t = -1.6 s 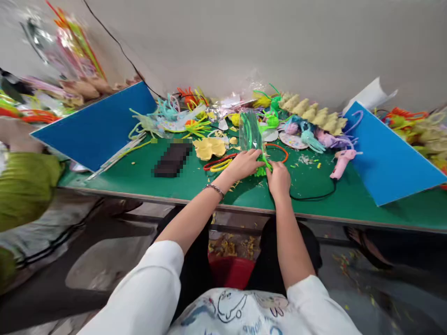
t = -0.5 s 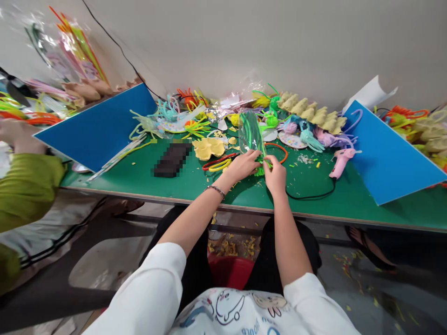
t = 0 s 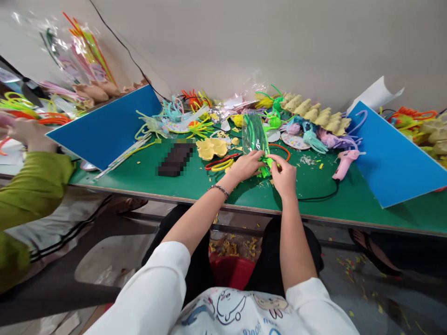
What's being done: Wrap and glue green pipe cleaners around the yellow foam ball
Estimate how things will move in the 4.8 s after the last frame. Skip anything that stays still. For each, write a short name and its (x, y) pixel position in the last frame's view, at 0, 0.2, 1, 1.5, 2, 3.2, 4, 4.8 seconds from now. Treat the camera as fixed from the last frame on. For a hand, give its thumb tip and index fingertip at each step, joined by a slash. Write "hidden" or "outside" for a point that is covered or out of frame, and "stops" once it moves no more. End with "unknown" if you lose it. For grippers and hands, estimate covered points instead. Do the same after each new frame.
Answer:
clear bag of green pipe cleaners: (256, 140) (256, 140) (257, 135) (255, 133) (255, 133) (257, 137) (257, 138) (246, 132)
bunch of lime green pipe cleaners: (269, 162) (268, 162) (268, 157) (268, 151) (252, 110) (278, 149) (270, 153) (225, 153)
single lime green pipe cleaner: hidden hidden hidden hidden hidden (276, 166) (403, 151) (242, 137)
left hand: (260, 171)/(264, 166) (261, 171)/(262, 167) (267, 165)/(270, 162) (258, 150)/(279, 145) (236, 147)/(242, 114) (267, 163)/(276, 162) (270, 158)/(283, 155) (216, 169)/(231, 169)
right hand: (272, 163)/(264, 158) (273, 166)/(268, 171) unknown

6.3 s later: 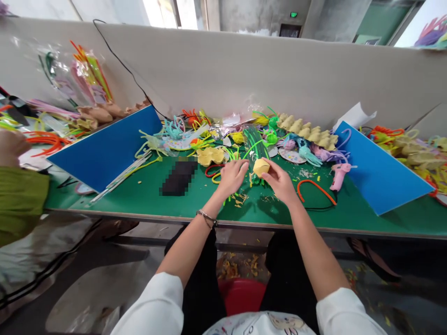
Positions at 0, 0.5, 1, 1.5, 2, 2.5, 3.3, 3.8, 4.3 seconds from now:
clear bag of green pipe cleaners: (256, 149) (256, 149) (256, 149) (256, 149) (256, 149) (256, 154) (275, 161) (261, 121) (261, 121)
yellow foam ball: (261, 167) (250, 168) (268, 165) (282, 165) (264, 174) (230, 172) (246, 192) (247, 192) (250, 190)
left hand: (245, 164)/(248, 163) (252, 170)/(253, 162) (250, 172)/(258, 170) (262, 236)/(263, 245) (245, 174)/(254, 169) (236, 173)/(229, 164) (249, 199)/(249, 188) (250, 199)/(250, 188) (255, 196)/(253, 182)
right hand: (259, 173)/(258, 159) (249, 174)/(249, 163) (274, 161)/(265, 164) (292, 159)/(272, 165) (263, 179)/(265, 169) (258, 177)/(261, 166) (274, 153)/(273, 145) (298, 107)/(295, 100) unknown

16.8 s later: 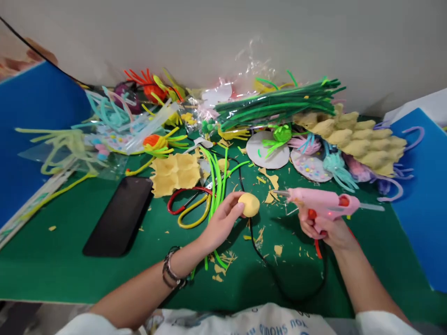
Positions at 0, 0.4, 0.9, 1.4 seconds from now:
pink hot glue gun: (323, 205) (308, 211) (297, 207) (298, 219)
left hand: (245, 202)/(248, 199) (244, 197)/(244, 193) (241, 198)/(243, 193) (237, 189)/(246, 195)
right hand: (312, 218)/(300, 220) (301, 224)/(293, 230) (293, 225)/(285, 228) (294, 238)/(285, 237)

